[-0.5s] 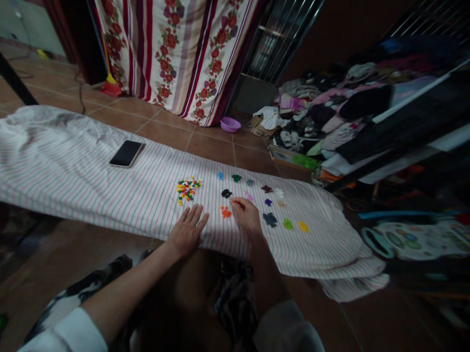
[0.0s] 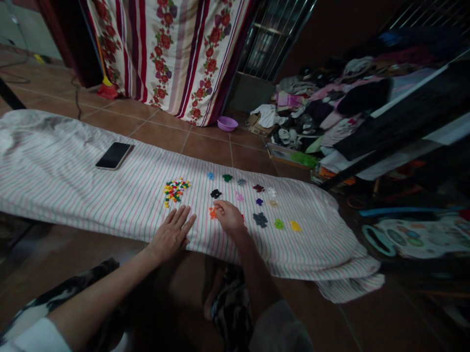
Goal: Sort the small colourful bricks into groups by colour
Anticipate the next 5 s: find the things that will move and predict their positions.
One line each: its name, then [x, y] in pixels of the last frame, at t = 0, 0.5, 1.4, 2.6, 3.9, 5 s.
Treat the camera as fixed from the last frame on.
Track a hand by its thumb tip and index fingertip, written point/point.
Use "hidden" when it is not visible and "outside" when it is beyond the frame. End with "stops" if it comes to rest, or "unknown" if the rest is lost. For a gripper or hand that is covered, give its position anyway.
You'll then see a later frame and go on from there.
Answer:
small red brick: hidden hidden [183, 192] [205, 189] [220, 200] hidden
right hand: [219, 211]/[213, 205] [218, 209]/[212, 206] [182, 194]/[180, 192] [208, 192]/[202, 189] [223, 204]/[217, 201] [183, 199]/[178, 197]

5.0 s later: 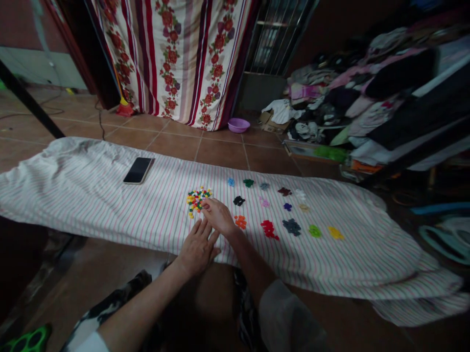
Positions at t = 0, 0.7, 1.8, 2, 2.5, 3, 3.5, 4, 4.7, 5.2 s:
small dark green brick: [202, 204] [224, 195] [236, 192] [235, 193] [243, 196] [262, 195] [263, 193] [253, 179] [249, 181] hidden
left hand: [220, 250]/[221, 230] [186, 215]/[183, 201] [220, 206]/[220, 195] [221, 214]/[221, 201] [214, 220]/[217, 204] [214, 218]/[214, 200] [211, 215]/[207, 196] [199, 209]/[189, 195] [199, 208]/[192, 201] [200, 208]/[192, 201]
right hand: [206, 209]/[201, 207] [228, 200]/[221, 194] [239, 197]/[232, 193] [238, 198]/[232, 193] [246, 200]/[240, 195] [263, 197]/[260, 192] [264, 194]/[263, 190] [256, 181]/[251, 176] [252, 182]/[245, 179] [216, 203]/[213, 200]

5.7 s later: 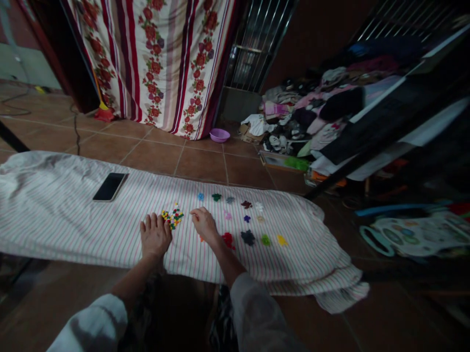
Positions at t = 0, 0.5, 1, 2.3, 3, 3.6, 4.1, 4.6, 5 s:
small white brick: [191, 213] [242, 206] [263, 208] hidden hidden hidden hidden hidden hidden
right hand: [195, 216]/[190, 214] [245, 210]/[239, 205] [267, 211]/[264, 206] [261, 207]/[258, 207] [269, 212]/[263, 204] [264, 212]/[264, 207] [263, 209]/[261, 205] [264, 209]/[262, 204] [259, 206]/[257, 201]

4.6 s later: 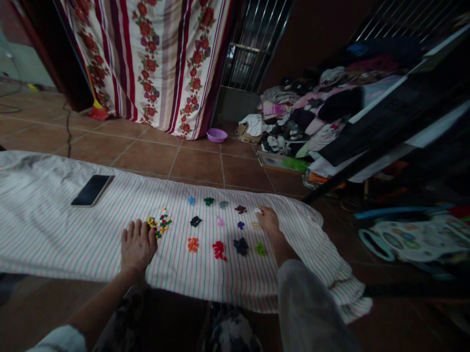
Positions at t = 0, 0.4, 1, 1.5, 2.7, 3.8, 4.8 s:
right hand: [259, 213]/[257, 208] [254, 210]/[252, 205] [238, 214]/[241, 205] [235, 210]/[238, 205] [236, 209]/[233, 203] [241, 214]/[237, 203] [207, 214]/[202, 211]

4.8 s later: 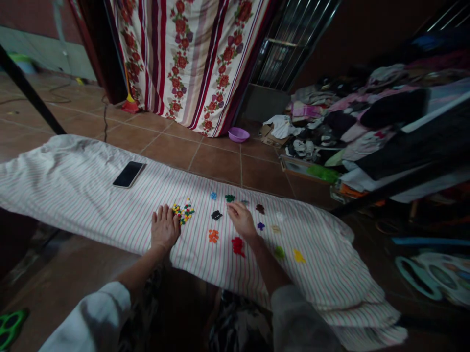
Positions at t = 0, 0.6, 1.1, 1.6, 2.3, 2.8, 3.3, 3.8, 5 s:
small dark green brick: hidden [193, 209] [193, 210] [195, 213] [232, 199] [232, 194] hidden hidden hidden
left hand: [177, 218]/[173, 210] [169, 215]/[172, 212] [162, 220]/[166, 214] [164, 215]/[161, 204] [167, 216]/[161, 205] unknown
right hand: [229, 209]/[224, 206] [195, 213]/[193, 211] [195, 213]/[193, 212] [197, 216]/[195, 216] [234, 199]/[232, 197] [235, 194]/[230, 193] [237, 197]/[230, 191] [214, 202]/[209, 201] [191, 213]/[188, 209]

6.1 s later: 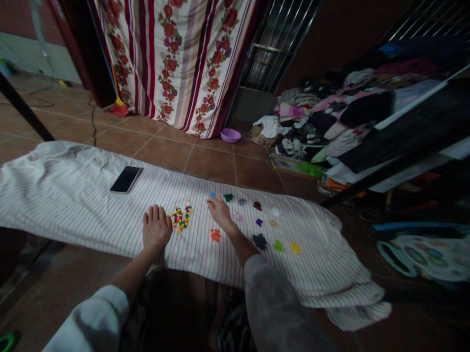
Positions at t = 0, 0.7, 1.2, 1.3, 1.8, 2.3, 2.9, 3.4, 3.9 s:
small dark green brick: [207, 200] [230, 193] [229, 194] hidden hidden hidden hidden hidden hidden
small dark brick: hidden hidden hidden hidden hidden [187, 207] [188, 204] [207, 199] [226, 200]
right hand: [210, 204]/[206, 202] [232, 193]/[228, 191] [233, 195]/[226, 192] [233, 195]/[225, 191] [199, 202]/[194, 202] [192, 207]/[188, 207] [191, 205]/[187, 204] [209, 201]/[206, 199] [228, 203]/[226, 199]

